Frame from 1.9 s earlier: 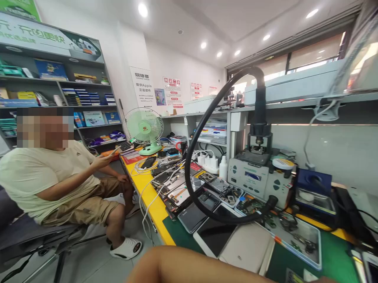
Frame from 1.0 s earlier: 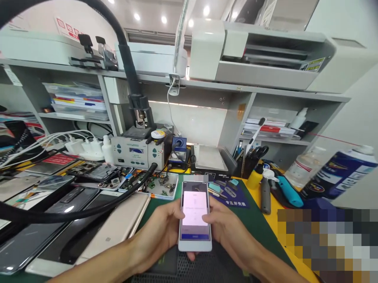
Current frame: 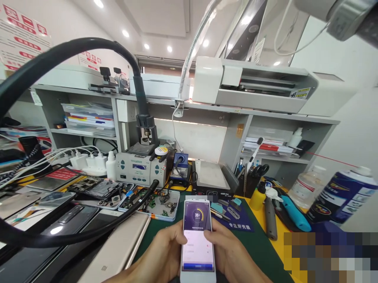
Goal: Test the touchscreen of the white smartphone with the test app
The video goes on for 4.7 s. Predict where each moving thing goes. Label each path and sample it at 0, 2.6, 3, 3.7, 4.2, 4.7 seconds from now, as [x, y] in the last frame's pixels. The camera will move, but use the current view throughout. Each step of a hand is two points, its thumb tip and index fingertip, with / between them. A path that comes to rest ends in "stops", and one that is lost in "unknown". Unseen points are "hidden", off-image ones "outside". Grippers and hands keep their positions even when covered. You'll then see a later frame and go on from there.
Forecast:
white smartphone: [197, 240] [197, 235] [197, 241] [198, 239] [194, 233] [192, 229]
left hand: [189, 237]/[202, 219] [188, 240]/[209, 225] [189, 235]/[206, 225] [187, 230]/[206, 224] [184, 226]/[202, 216] [182, 222]/[200, 212]
right hand: [202, 230]/[192, 220] [213, 265]/[189, 225] [202, 257]/[189, 222] [208, 242]/[192, 218] [213, 239]/[202, 222] [212, 240]/[198, 231]

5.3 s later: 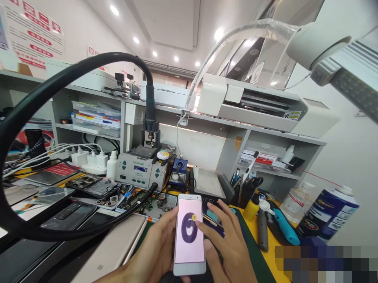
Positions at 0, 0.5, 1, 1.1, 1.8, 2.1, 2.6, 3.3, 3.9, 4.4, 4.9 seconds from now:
white smartphone: [190, 233] [192, 240] [190, 231] [188, 228] [190, 231] [196, 243] [195, 239] [187, 221] [187, 220] [188, 223] [190, 228]
left hand: [181, 207]/[199, 212] [185, 216]/[199, 219] [179, 203]/[201, 211] [177, 201]/[200, 209] [179, 203]/[199, 211] [186, 213]/[206, 222] [183, 207]/[206, 216] [175, 199]/[197, 208] [173, 198]/[195, 204] [175, 201]/[196, 205] [177, 202]/[198, 208]
right hand: [210, 239]/[197, 224] [196, 255]/[185, 238] [211, 237]/[201, 217] [211, 237]/[200, 218] [200, 259]/[184, 250] [203, 247]/[190, 225] [215, 231]/[204, 211] [215, 243]/[201, 233] [203, 260]/[190, 249] [189, 270]/[178, 251] [202, 253]/[189, 234]

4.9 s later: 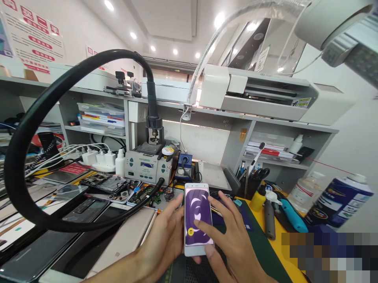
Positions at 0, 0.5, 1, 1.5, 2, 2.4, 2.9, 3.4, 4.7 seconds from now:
white smartphone: [198, 219] [203, 229] [207, 238] [208, 239] [204, 231] [202, 230] [198, 221] [191, 207] [193, 211]
left hand: [185, 195]/[205, 200] [193, 204]/[213, 209] [196, 210]/[218, 220] [197, 209]/[219, 220] [192, 201]/[218, 212] [191, 202]/[212, 208] [186, 195]/[211, 205] [177, 186]/[203, 197] [180, 192]/[199, 193]
right hand: [211, 242]/[198, 225] [215, 235]/[203, 214] [214, 235]/[203, 210] [215, 230]/[205, 205] [226, 223]/[214, 203] [229, 220]/[216, 202] [226, 227]/[212, 210] [223, 238]/[207, 230] [195, 262]/[186, 239]

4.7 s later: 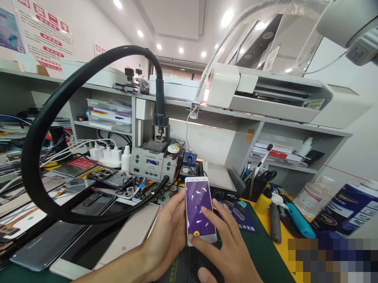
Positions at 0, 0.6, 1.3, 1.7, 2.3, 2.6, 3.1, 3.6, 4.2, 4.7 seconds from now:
white smartphone: [200, 210] [205, 219] [210, 231] [213, 238] [208, 228] [207, 227] [209, 232] [205, 222] [205, 224] [203, 219]
left hand: [187, 191]/[205, 192] [194, 198]/[212, 197] [199, 205]/[217, 210] [203, 207]/[222, 211] [195, 200]/[221, 207] [195, 201]/[220, 206] [196, 202]/[219, 208] [191, 197]/[212, 201] [192, 198]/[213, 203] [188, 194]/[214, 203]
right hand: [201, 261]/[192, 238] [209, 250]/[194, 229] [217, 240]/[202, 218] [218, 230]/[205, 208] [233, 226]/[217, 208] [235, 227]/[220, 208] [214, 243]/[202, 224] [213, 253]/[198, 242] [210, 259]/[193, 247] [227, 242]/[212, 233]

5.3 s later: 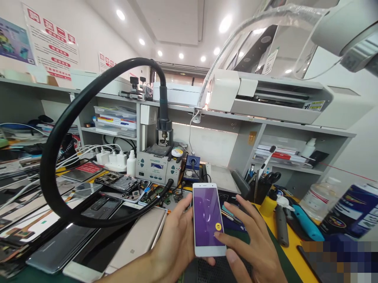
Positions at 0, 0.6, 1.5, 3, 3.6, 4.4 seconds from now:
white smartphone: [207, 218] [211, 223] [211, 224] [215, 233] [214, 231] [214, 229]
left hand: [195, 197]/[221, 205] [197, 201]/[218, 206] [196, 199]/[220, 206] [200, 204]/[230, 212] [199, 204]/[223, 211] [199, 203]/[224, 213]
right hand: [234, 244]/[218, 234] [224, 250]/[210, 233] [228, 246]/[214, 231] [228, 235]/[220, 210] [222, 247]/[210, 230] [233, 240]/[219, 225]

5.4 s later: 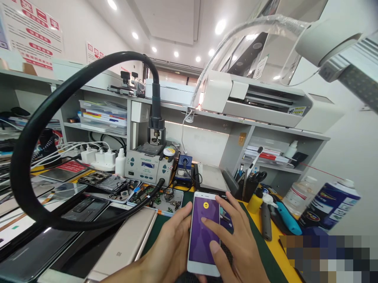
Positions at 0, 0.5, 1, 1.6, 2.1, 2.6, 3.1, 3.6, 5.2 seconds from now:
white smartphone: [205, 233] [203, 228] [203, 228] [208, 238] [209, 238] [204, 231] [202, 223] stops
left hand: [192, 203]/[216, 213] [192, 201]/[211, 207] [191, 200]/[216, 212] [198, 207]/[220, 215] [198, 206]/[221, 216] [194, 201]/[217, 210] [190, 199]/[212, 210] [191, 199]/[212, 211] [189, 200]/[209, 209]
right hand: [215, 238]/[205, 221] [214, 248]/[202, 243] [224, 235]/[210, 223] [223, 230]/[215, 208] [226, 228]/[216, 209] [237, 222]/[224, 208] [222, 223]/[215, 205] [207, 253]/[196, 223] [217, 253]/[200, 210]

